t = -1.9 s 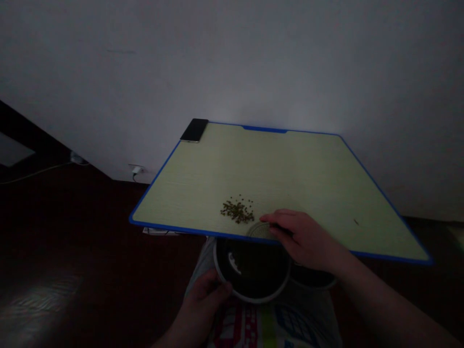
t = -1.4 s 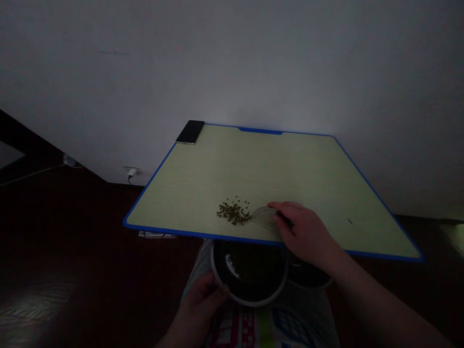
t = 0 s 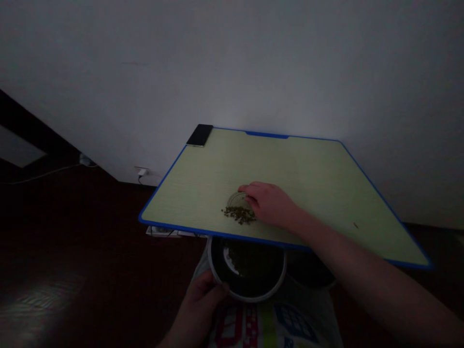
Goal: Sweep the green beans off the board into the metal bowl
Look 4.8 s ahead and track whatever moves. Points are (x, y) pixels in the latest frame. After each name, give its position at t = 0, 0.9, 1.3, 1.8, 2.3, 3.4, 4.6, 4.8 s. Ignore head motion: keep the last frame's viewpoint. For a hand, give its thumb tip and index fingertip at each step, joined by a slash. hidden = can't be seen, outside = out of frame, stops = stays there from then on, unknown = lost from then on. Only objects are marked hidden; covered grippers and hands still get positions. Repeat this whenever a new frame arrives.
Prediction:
clear plastic protractor: (239, 202) (272, 215) (280, 212) (280, 221) (282, 221) (280, 223) stops
right hand: (249, 196)/(236, 192) (282, 210)/(267, 206) (291, 209)/(278, 204) (293, 216)/(278, 213) (294, 216)/(279, 212) (289, 215)/(273, 214) (284, 214)/(267, 214) (287, 216)/(270, 216)

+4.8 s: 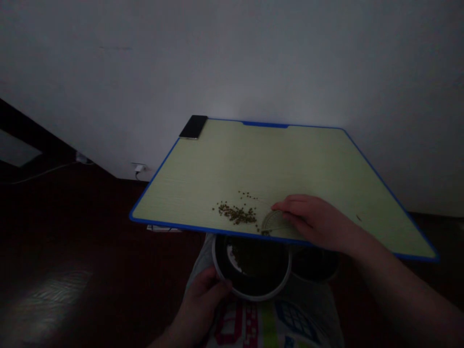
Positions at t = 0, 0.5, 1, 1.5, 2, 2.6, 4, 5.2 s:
clear plastic protractor: (275, 222) (273, 219) (272, 217) (268, 223) (267, 225) (279, 211) (277, 223) (276, 208)
right hand: (285, 211)/(267, 212) (285, 210)/(268, 209) (283, 210)/(267, 206) (279, 213)/(262, 211) (277, 219)/(260, 215) (290, 207)/(276, 203) (287, 215)/(271, 213) (290, 205)/(278, 199)

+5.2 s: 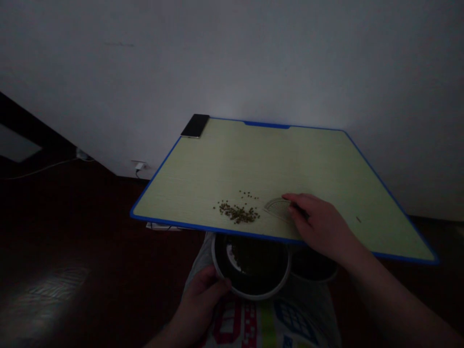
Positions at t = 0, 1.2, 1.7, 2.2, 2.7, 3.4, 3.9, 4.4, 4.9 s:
clear plastic protractor: (278, 208) (272, 217) (277, 220) (272, 218) (269, 224) (275, 219) (276, 210) (278, 206) (278, 212)
right hand: (291, 206)/(279, 199) (283, 209)/(268, 207) (289, 213)/(273, 211) (284, 212)/(268, 209) (282, 216)/(265, 214) (286, 214)/(271, 209) (290, 207)/(276, 201) (289, 202)/(277, 196) (289, 208)/(276, 204)

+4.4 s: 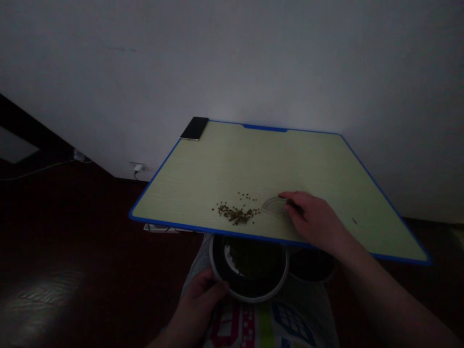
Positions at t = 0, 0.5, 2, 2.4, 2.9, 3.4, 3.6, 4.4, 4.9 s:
clear plastic protractor: (276, 207) (275, 213) (273, 218) (269, 213) (266, 209) (265, 217) (261, 221) (274, 209) (271, 210)
right hand: (286, 203)/(275, 197) (287, 209)/(273, 204) (283, 212)/(269, 210) (281, 209)/(267, 206) (277, 206)/(264, 202) (276, 211)/(262, 208) (272, 215)/(258, 212) (286, 208)/(275, 201) (283, 204)/(270, 201)

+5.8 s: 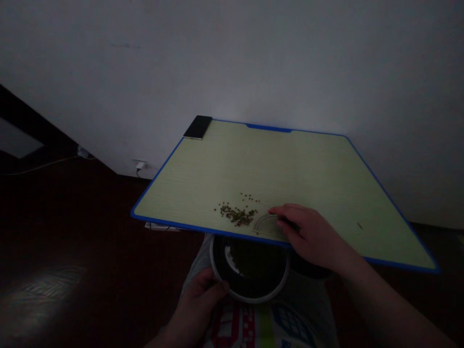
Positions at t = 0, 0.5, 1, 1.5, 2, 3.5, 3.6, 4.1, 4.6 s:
clear plastic protractor: (268, 225) (268, 228) (281, 205) (256, 182) (229, 195) (261, 228) (262, 230) (263, 218) (260, 223)
right hand: (279, 219)/(263, 216) (280, 222)/(265, 218) (292, 202)/(281, 196) (264, 179)/(257, 174) (239, 192)/(230, 187) (272, 223)/(258, 219) (273, 223)/(259, 220) (274, 215)/(261, 210) (273, 217)/(260, 213)

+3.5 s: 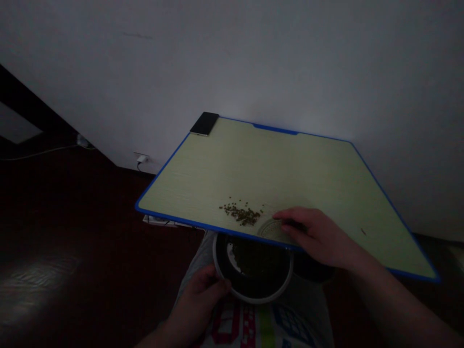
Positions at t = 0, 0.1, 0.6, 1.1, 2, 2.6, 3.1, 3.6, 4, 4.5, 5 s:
clear plastic protractor: (271, 229) (273, 231) (274, 219) (271, 224) (270, 226) (273, 227) (270, 230) (270, 220) (268, 227) (268, 220) (266, 226)
right hand: (284, 224)/(268, 220) (284, 224)/(269, 221) (286, 216)/(271, 211) (285, 219)/(270, 214) (285, 220)/(269, 218) (289, 220)/(273, 218) (285, 223)/(269, 221) (284, 218)/(269, 213) (283, 221)/(267, 218) (281, 217)/(266, 213) (281, 222)/(266, 219)

